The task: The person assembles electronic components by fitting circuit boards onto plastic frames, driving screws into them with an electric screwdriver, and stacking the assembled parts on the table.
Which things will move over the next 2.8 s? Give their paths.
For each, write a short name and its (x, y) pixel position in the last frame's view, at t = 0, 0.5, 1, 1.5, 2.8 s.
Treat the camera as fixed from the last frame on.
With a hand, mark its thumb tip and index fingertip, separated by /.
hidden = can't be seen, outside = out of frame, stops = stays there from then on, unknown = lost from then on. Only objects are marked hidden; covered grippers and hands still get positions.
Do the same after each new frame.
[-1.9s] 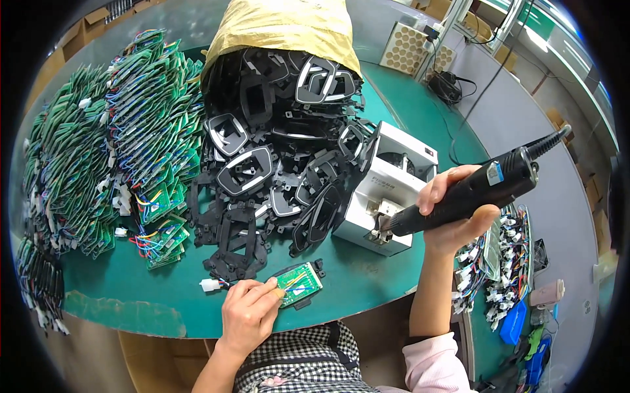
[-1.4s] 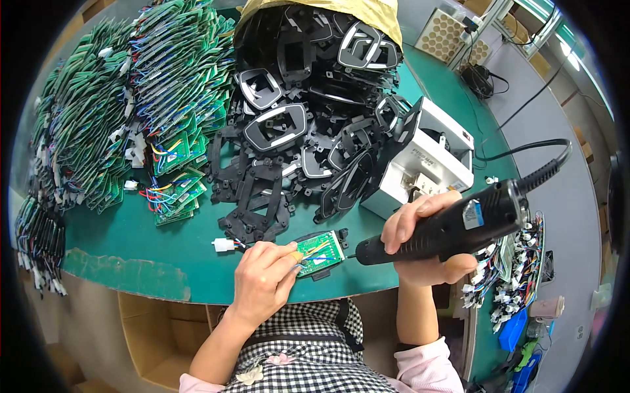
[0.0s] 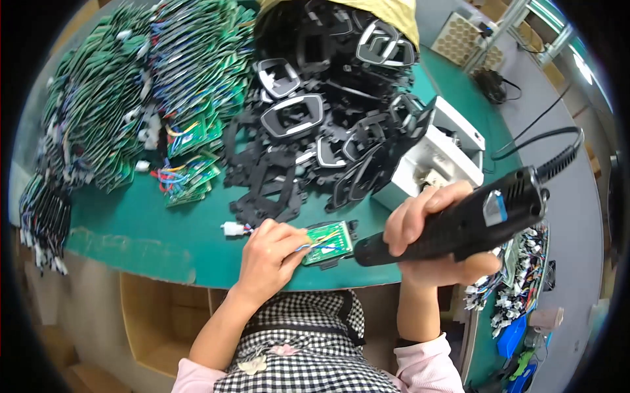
black electric screwdriver: (453, 222) (388, 260) (335, 304) (524, 189) (348, 203)
left hand: (305, 250)/(305, 241) (306, 252)/(304, 244) (302, 254)/(304, 242) (302, 270)/(305, 252) (308, 257)/(296, 244)
right hand: (504, 270)/(436, 194) (405, 320)/(352, 235) (310, 343)/(286, 275) (537, 238)/(487, 164) (365, 248)/(326, 186)

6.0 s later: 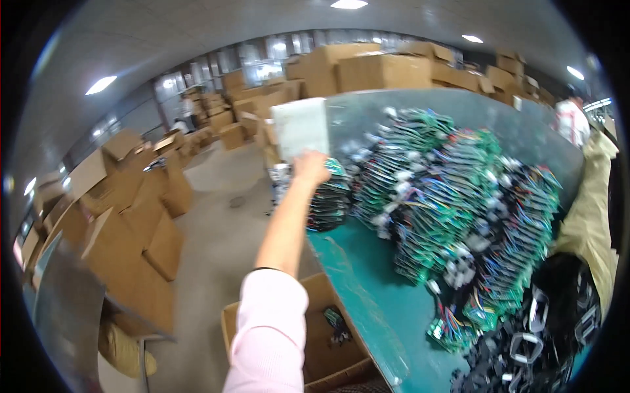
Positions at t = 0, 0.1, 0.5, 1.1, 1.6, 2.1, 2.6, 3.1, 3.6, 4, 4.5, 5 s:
green circuit board on black frame: (333, 169) (314, 163) stops
black plastic frame with silver rim: (526, 348) (526, 348) (526, 348) (538, 322) outside outside stops
green circuit board with wires: (453, 332) (453, 332) (453, 332) (453, 332) (453, 332) (453, 332) (451, 326) (419, 368) (420, 379) outside stops
left hand: (312, 171)/(314, 162) (305, 167)/(306, 154) (445, 279)/(462, 263) (516, 333)/(526, 320) outside (454, 348)/(452, 330) (437, 333)/(443, 314) (390, 374)/(414, 360) (397, 388)/(411, 375) outside stops

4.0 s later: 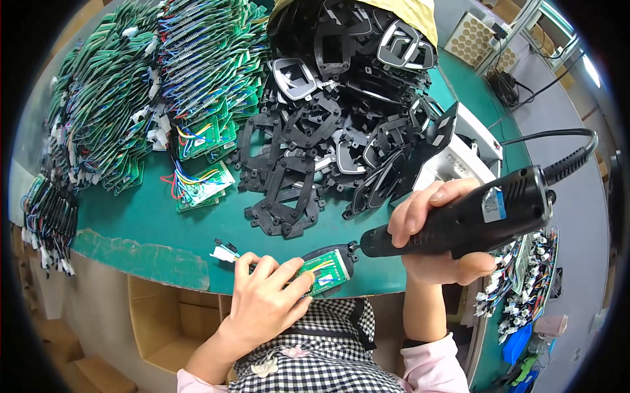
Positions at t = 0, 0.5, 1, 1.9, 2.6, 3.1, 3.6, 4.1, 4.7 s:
black electric screwdriver: (458, 218) (434, 213) (425, 207) (472, 235) (524, 221) (485, 243) (426, 271) (397, 322) (485, 250)
black plastic frame with silver rim: (330, 263) (330, 267) (330, 266) (352, 259) (355, 259) (353, 254) (341, 250) (347, 244) (350, 265)
green circuit board with wires: (323, 272) (327, 269) (327, 269) (349, 258) (352, 259) (351, 255) (340, 254) (342, 249) (349, 264)
left hand: (306, 300)/(308, 283) (312, 293)/(313, 275) (306, 293)/(313, 275) (326, 281)/(325, 261) (322, 279)/(324, 259) (322, 265)/(329, 255) (325, 266)/(326, 261) (322, 263)/(326, 258) (317, 279)/(325, 262)
right hand: (499, 282)/(439, 189) (464, 263)/(405, 191) (439, 256)/(370, 200) (502, 281)/(445, 214) (528, 280)/(473, 199) (526, 300)/(465, 218) (442, 345)/(389, 249) (360, 309)/(344, 295) (443, 305)/(419, 223)

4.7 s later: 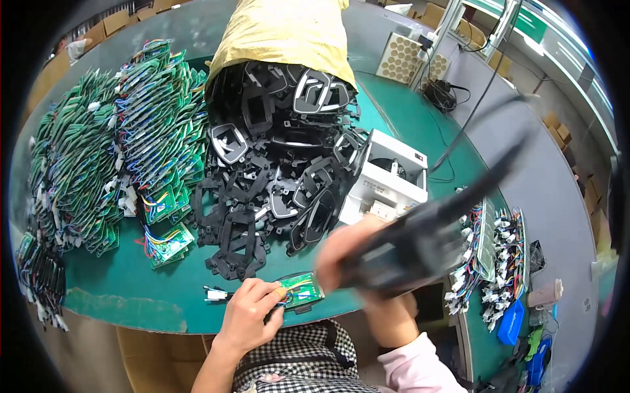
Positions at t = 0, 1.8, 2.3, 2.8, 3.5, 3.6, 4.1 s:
black electric screwdriver: (399, 255) (297, 236) hidden hidden (424, 261) (426, 263) (434, 267)
black plastic frame with silver rim: (300, 292) hidden (107, 308) (71, 282) (65, 278) stops
green circuit board with wires: (298, 291) hidden (104, 308) (69, 284) (63, 276) stops
black plastic frame: (239, 237) (239, 237) (239, 237) (239, 237) (239, 237) (239, 237) (217, 217)
left hand: (280, 310)/(284, 294) (311, 297)/(305, 297) (139, 316)/(126, 303) (83, 294)/(75, 288) (130, 258)/(126, 250) (216, 253)/(230, 240) (219, 234)/(218, 225)
right hand: (362, 308)/(335, 246) (331, 253)/(280, 215) unknown

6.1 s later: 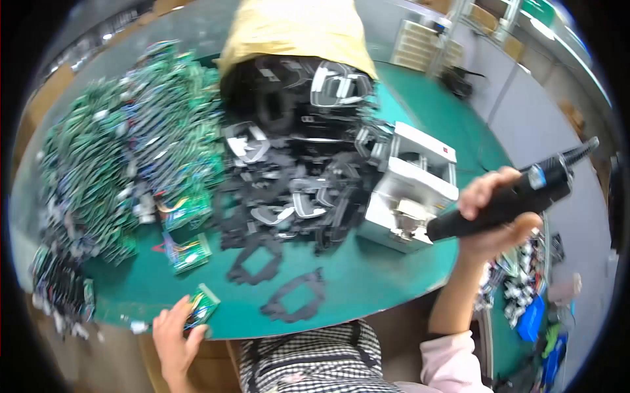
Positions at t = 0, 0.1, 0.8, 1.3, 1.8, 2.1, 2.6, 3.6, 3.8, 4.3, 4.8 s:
black electric screwdriver: (502, 204) (524, 209) (435, 240) (393, 237) (392, 242) (506, 217) (447, 255) (516, 211) (485, 217) (390, 289) (368, 325)
green circuit board with wires: (200, 308) (219, 301) (322, 298) (326, 298) (328, 297) (340, 293) (339, 292) (342, 293) (338, 291) (333, 291) (329, 281)
black plastic frame: (295, 298) (295, 298) (331, 295) (329, 298) (331, 297) (344, 292) (343, 291) (345, 293) (342, 291) (335, 285) (332, 276)
left hand: (214, 325)/(200, 300) (218, 326)/(207, 304) (316, 324)/(310, 303) (321, 321)/(315, 302) (319, 319)/(316, 299) (328, 316)/(323, 298) (320, 317)/(324, 297) (320, 317)/(327, 298) (318, 309)/(321, 298) (323, 302)/(322, 297) (316, 303)/(317, 296)
right hand: (549, 239)/(514, 184) (550, 236)/(513, 182) (476, 280)/(421, 217) (411, 273)/(370, 221) (373, 268)/(344, 239) (513, 258)/(474, 190) (483, 290)/(427, 238) (526, 244)/(485, 188) (519, 245)/(465, 199) (417, 342)/(360, 273) (330, 357)/(321, 322)

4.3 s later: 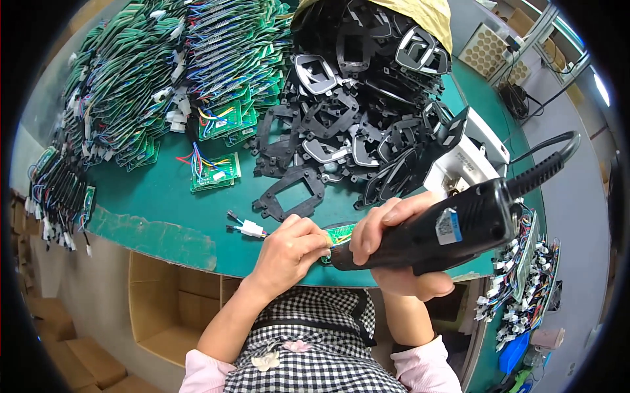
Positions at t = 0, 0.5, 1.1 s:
black electric screwdriver: (428, 234) (394, 277) (552, 199)
black plastic frame: (342, 234) (341, 223) (352, 247)
left hand: (325, 251)/(326, 244) (317, 250)/(320, 243) (324, 266)/(327, 250)
right hand: (452, 303)/(391, 212) (345, 311)/(335, 265) (552, 246)/(512, 169)

